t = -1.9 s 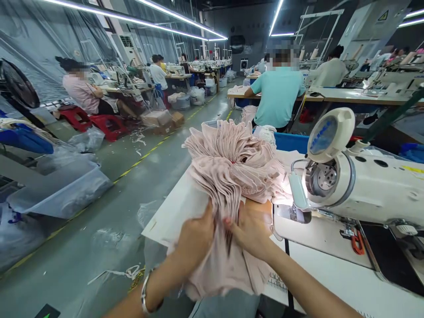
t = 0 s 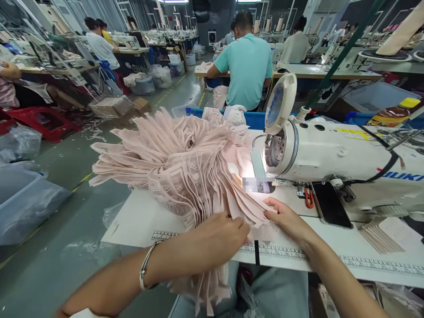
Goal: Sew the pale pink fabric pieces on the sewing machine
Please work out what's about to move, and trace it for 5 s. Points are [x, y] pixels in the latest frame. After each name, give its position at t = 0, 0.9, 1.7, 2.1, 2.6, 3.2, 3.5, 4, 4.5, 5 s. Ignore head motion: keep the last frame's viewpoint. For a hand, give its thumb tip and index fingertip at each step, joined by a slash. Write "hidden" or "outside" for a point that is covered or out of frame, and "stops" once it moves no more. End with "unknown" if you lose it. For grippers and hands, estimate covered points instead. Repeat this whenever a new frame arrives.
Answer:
bundle of pale pink lace fabric pieces: [185, 172] [180, 158] stops
small pale pink fabric tab: hidden hidden hidden hidden hidden [398, 225] [286, 213] [270, 202] [272, 203] [263, 197]
left hand: [247, 242]/[236, 238] [237, 220]/[243, 219] [246, 194]/[245, 203] [247, 199]/[245, 203] [262, 218]/[266, 213] [250, 203]/[261, 197] [253, 205]/[261, 196] [252, 205]/[260, 197] [254, 204]/[259, 200] [250, 196]/[261, 192]
right hand: [261, 211]/[259, 209] [274, 210]/[276, 207] [267, 205]/[264, 209] [269, 212]/[263, 214] [294, 228]/[283, 222] [402, 223]/[397, 231] [301, 203]/[295, 206] [278, 200]/[275, 202] [277, 198]/[279, 205] [267, 191]/[270, 197]

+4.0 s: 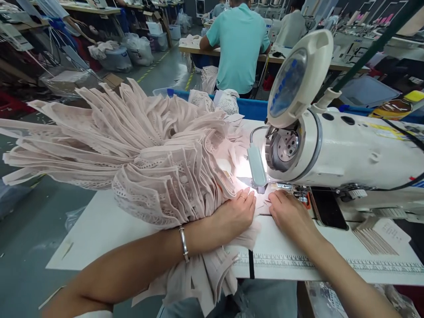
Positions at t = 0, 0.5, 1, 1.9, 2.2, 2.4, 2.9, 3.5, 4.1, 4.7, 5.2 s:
left hand: [246, 209]/[255, 199] [248, 208]/[254, 202] [244, 200]/[257, 194] [250, 207]/[257, 203] [251, 208]/[255, 209] [252, 208]/[257, 206] [253, 205]/[259, 201] [253, 202]/[257, 200] [250, 199]/[253, 202] [242, 197]/[244, 200] [252, 201]/[254, 203]
right hand: [275, 202]/[271, 204] [273, 200]/[275, 208] [263, 193]/[266, 199] [265, 201]/[258, 198] [271, 201]/[256, 192] [274, 199]/[257, 189] [275, 199]/[257, 188] [272, 197]/[257, 190] [275, 198]/[258, 188] [272, 200]/[257, 193] [276, 198]/[261, 199]

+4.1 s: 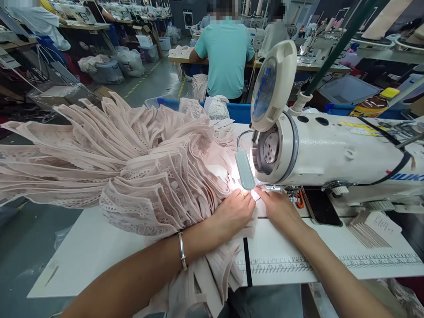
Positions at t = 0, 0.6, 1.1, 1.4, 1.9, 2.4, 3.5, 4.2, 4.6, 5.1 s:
left hand: [243, 203]/[247, 206] [236, 201]/[238, 205] [245, 205]/[248, 207] [241, 199]/[240, 205] [237, 200]/[249, 197] [236, 197]/[243, 194] [241, 202]/[240, 206] [241, 202]/[241, 207] [241, 201]/[242, 205] [239, 197]/[248, 195]
right hand: [269, 199]/[252, 190] [266, 202]/[250, 196] [269, 200]/[255, 202] [269, 201]/[255, 202] [269, 200]/[256, 202] [271, 199]/[257, 200] [270, 199]/[257, 200] [266, 205]/[251, 207] [265, 204]/[251, 204] [267, 202]/[251, 197]

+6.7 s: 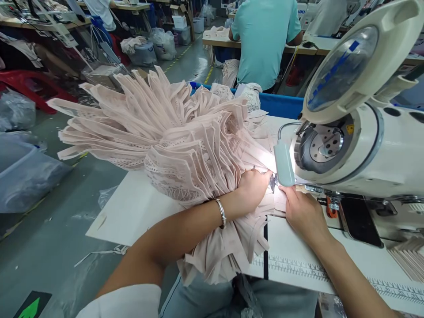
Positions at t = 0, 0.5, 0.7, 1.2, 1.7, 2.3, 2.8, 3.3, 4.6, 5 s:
small pale pink fabric tab: hidden hidden hidden hidden hidden hidden hidden [387, 249] [282, 205] [283, 205]
left hand: [254, 188]/[260, 182] [248, 200]/[261, 183] [248, 199]/[261, 184] [250, 194]/[260, 183] [249, 195]/[258, 183] [262, 201]/[259, 209] [264, 202]/[264, 207] [265, 202]/[262, 210] [267, 212]/[270, 212] [268, 209]/[277, 206]

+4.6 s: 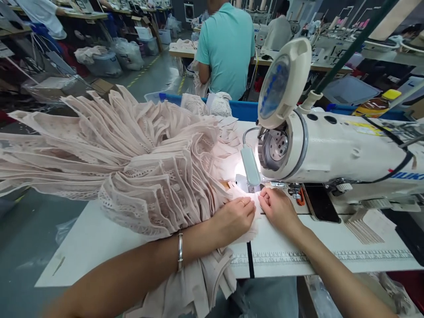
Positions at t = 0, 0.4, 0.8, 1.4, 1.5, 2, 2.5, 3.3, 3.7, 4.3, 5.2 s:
left hand: [247, 211]/[250, 212] [247, 209]/[255, 204] [247, 208]/[253, 204] [250, 206]/[252, 206] [252, 206]/[255, 201] [250, 205]/[256, 197] [249, 202]/[255, 198] [247, 199]/[251, 200] [243, 194]/[242, 197] [247, 197]/[250, 196] [244, 200]/[246, 200]
right hand: [261, 195]/[263, 202] [261, 194]/[261, 199] [261, 193]/[260, 199] [266, 198]/[252, 191] [268, 196]/[252, 188] [270, 197]/[252, 188] [270, 196]/[252, 185] [269, 195]/[253, 186] [269, 199]/[253, 192] [271, 196]/[256, 192] [268, 201]/[253, 203]

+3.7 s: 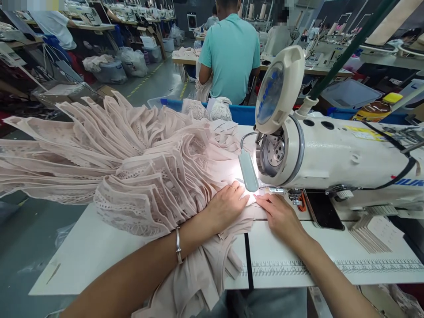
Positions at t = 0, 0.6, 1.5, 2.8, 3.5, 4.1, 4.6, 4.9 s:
left hand: [242, 199]/[242, 203] [246, 202]/[249, 201] [243, 206]/[245, 205] [245, 208]/[242, 213] [233, 196]/[236, 196] [233, 195]/[241, 190] [233, 197]/[238, 194] [235, 207]/[240, 206]
right hand: [269, 205]/[253, 198] [272, 202]/[256, 198] [268, 207]/[253, 209] [270, 204]/[251, 194] [268, 200]/[258, 195] [270, 204]/[254, 192] stops

